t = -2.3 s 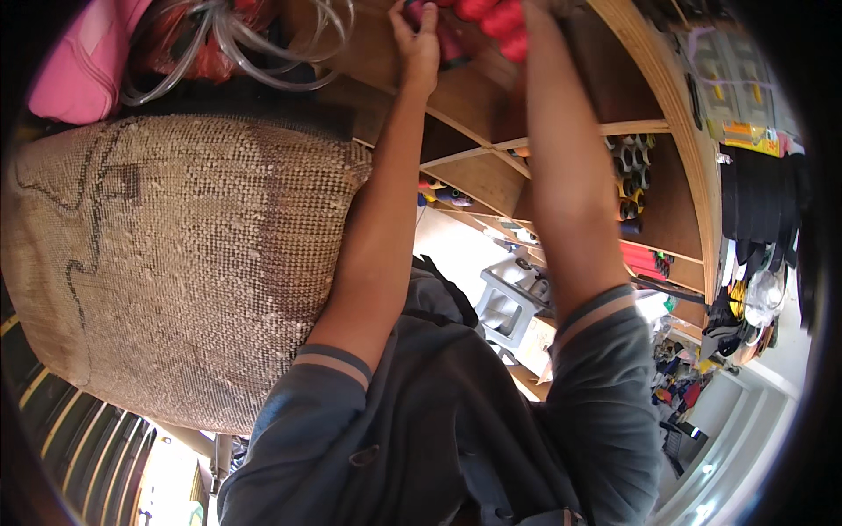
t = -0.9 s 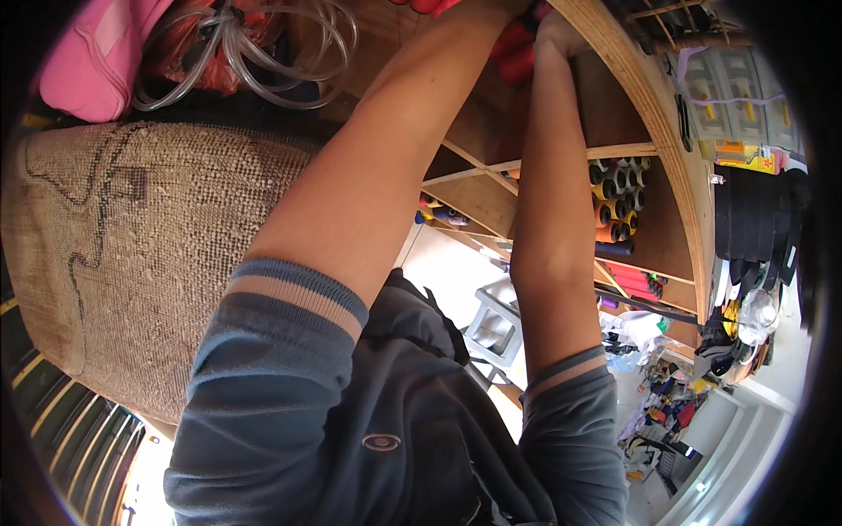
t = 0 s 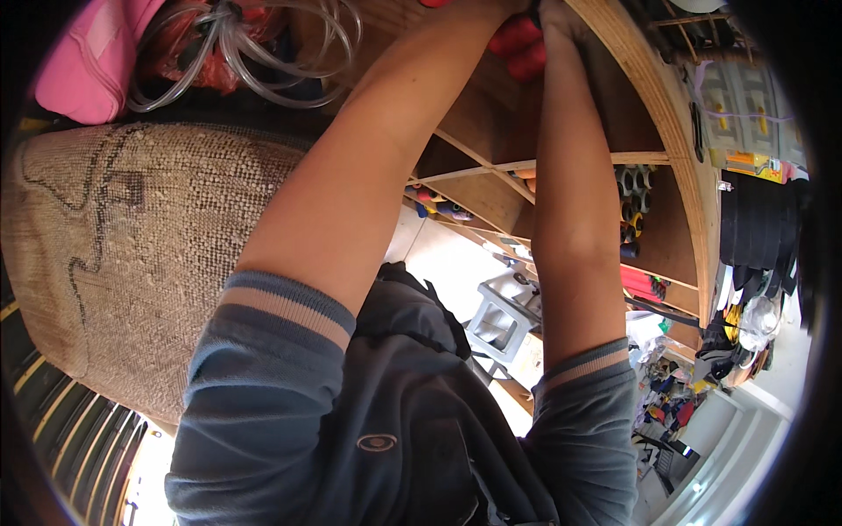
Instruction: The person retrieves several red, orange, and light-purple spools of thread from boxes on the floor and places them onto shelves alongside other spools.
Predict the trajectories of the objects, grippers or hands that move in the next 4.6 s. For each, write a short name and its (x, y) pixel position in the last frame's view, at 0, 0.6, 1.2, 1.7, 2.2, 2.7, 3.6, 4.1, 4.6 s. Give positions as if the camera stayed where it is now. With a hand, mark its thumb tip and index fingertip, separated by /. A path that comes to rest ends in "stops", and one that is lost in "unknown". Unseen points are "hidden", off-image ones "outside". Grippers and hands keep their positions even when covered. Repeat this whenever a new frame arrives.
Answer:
left hand: outside outside outside outside outside outside (437, 153)/(452, 103) (507, 349)/(510, 340) (527, 372)/(526, 370)
right hand: outside outside outside/(563, 5) (558, 12)/(588, 27) (540, 2)/(557, 13) outside/(561, 4) (478, 231)/(499, 196) (534, 371)/(548, 364) (503, 419)/(509, 419)

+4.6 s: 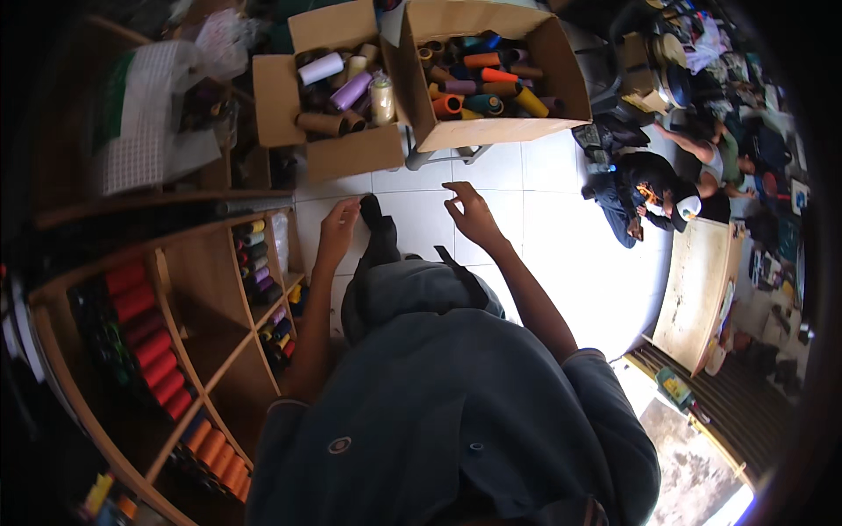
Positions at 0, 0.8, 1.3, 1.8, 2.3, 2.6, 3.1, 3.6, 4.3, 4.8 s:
large neon orange thread spool: (447, 104) (445, 112) (443, 116) (458, 91) (468, 97) (465, 96) (432, 102) (439, 90) (447, 73) (440, 87)
neon orange thread spool with blue core: (499, 75) (499, 75) (494, 89) (517, 78) (481, 93) (478, 85) (447, 101) (455, 94) (467, 83) (459, 92)
slim dull orange thread spool: (482, 59) (482, 59) (482, 59) (482, 59) (482, 59) (482, 59) (475, 69) (535, 64) (485, 74) (475, 80)
left hand: (356, 211)/(357, 202) (449, 113)/(457, 103) (447, 125)/(442, 111) (457, 101)/(441, 98) (483, 93)/(473, 88) (472, 85)/(467, 84) (427, 90)/(436, 94) (426, 75)/(446, 85) (414, 62)/(456, 63) (427, 71)/(447, 83)
right hand: (447, 204)/(446, 186) (521, 87)/(520, 79) (495, 93)/(501, 88) (510, 58)/(503, 68) (465, 70)/(452, 82) (461, 75)/(451, 83) (481, 69)/(488, 64) (551, 45)/(531, 47) (470, 59)/(460, 72) (449, 85)/(445, 84)

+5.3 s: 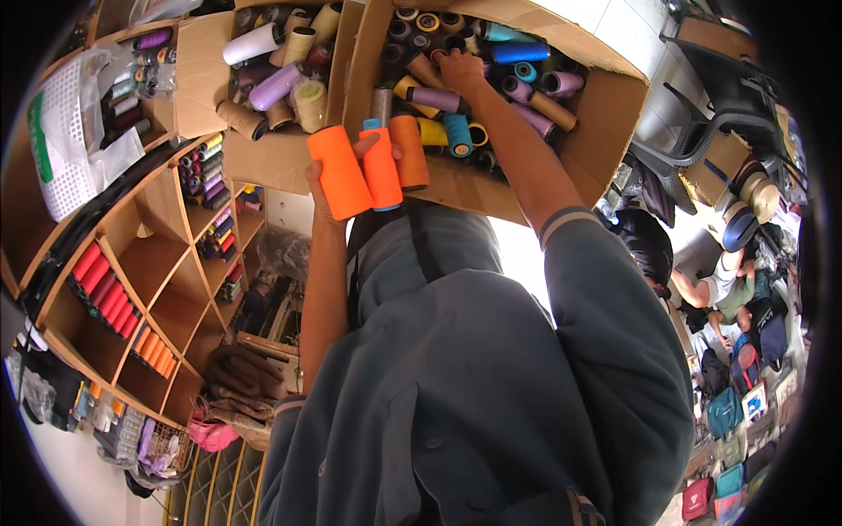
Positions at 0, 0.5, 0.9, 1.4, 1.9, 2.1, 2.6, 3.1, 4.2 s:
large neon orange thread spool: (339, 172) (330, 167) (308, 177) (231, 295) (220, 351) (242, 333) (229, 368) (226, 389) (171, 372)
neon orange thread spool with blue core: (380, 166) (369, 163) (346, 172) (255, 296) (223, 350) (243, 320) (220, 354) (215, 377) (178, 385)
slim dull orange thread spool: (408, 153) (398, 147) (380, 151) (288, 263) (231, 323) (246, 294) (209, 337) (206, 360) (185, 374)
orange thread spool with black core: hidden (466, 62) (491, 99) (321, 233) (192, 316) (186, 340) (184, 305) (189, 344) (185, 377)
left hand: (304, 165)/(376, 136) (296, 160)/(366, 133) (271, 170)/(345, 140) (207, 295)/(252, 281) (213, 356)/(218, 346) (242, 341)/(239, 336) (236, 378)/(219, 364) (235, 398)/(214, 383) (164, 371)/(170, 375)
right hand: (443, 68)/(439, 59) (473, 59)/(489, 48) (516, 77)/(511, 69) (289, 235)/(280, 212) (209, 329)/(210, 324) (205, 350)/(209, 348) (169, 313)/(181, 311) (193, 359)/(198, 353) (184, 380)/(175, 379)

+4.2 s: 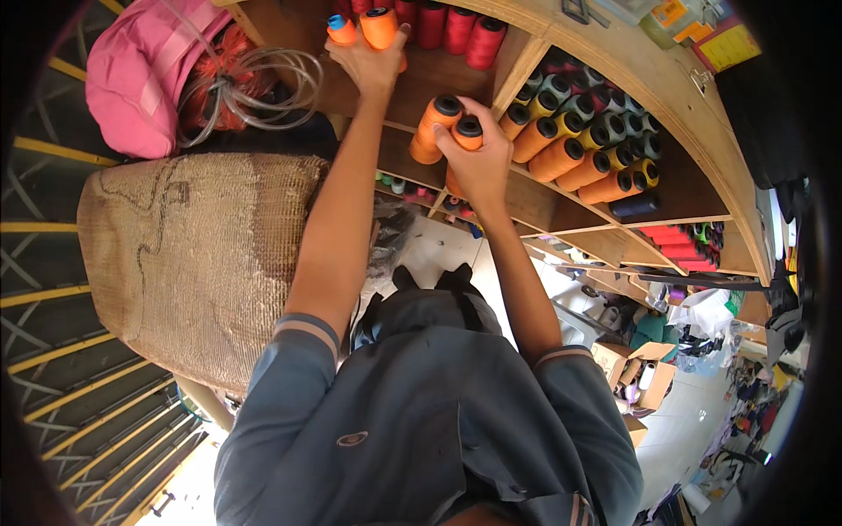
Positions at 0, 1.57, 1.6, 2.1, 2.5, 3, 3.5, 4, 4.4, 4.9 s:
large neon orange thread spool: (382, 34) (378, 37) (375, 37) (370, 33) (361, 30) (370, 46) (376, 97) (367, 141) (366, 151) (364, 154)
neon orange thread spool with blue core: (343, 33) (341, 27) (339, 30) (339, 34) (332, 33) (327, 28) stops
slim dull orange thread spool: (434, 129) (425, 133) (424, 132) (417, 104) (429, 106) (416, 93) (404, 153) (392, 212) stops
orange thread spool with black core: (462, 154) (454, 154) (452, 153) (440, 119) (447, 121) (439, 116) (428, 94) (438, 101) (426, 75) (364, 28)
left hand: (410, 29)/(364, 20) (404, 40)/(361, 35) (401, 41)/(359, 37) (393, 37)/(355, 39) (377, 31)/(343, 31) (388, 33)/(376, 34) (374, 77)/(371, 78) (370, 119)/(371, 121) (376, 132)/(373, 133) (370, 134)/(367, 137)
right hand: (439, 128)/(455, 103) (431, 130)/(451, 107) (429, 129)/(449, 105) (416, 101)/(434, 79) (424, 104)/(442, 80) (420, 81)/(437, 62) (419, 61)/(433, 61) (441, 61)/(451, 58) (423, 64)/(440, 38) (365, 19)/outside

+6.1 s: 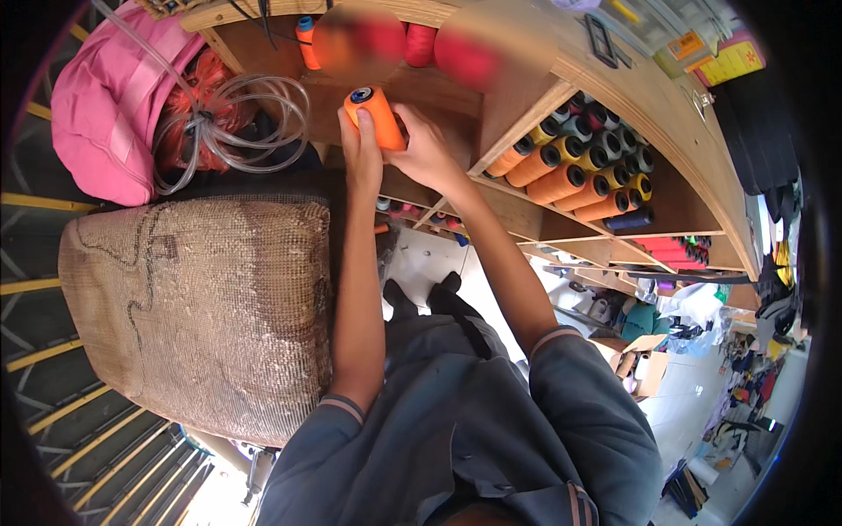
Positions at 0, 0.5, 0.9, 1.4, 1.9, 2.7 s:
large neon orange thread spool: (376, 120) (377, 54) (373, 42) hidden hidden hidden
left hand: (356, 107)/(363, 96) (379, 128)/(372, 111) (383, 133)/(378, 114) (377, 157)/(375, 141) (397, 254)/(397, 248) (378, 242)/(373, 229)
right hand: (376, 148)/(386, 106) (363, 75)/(387, 53) (356, 68)/(391, 44) (379, 115)/(394, 97) (444, 251)/(444, 241) (430, 248)/(429, 240)

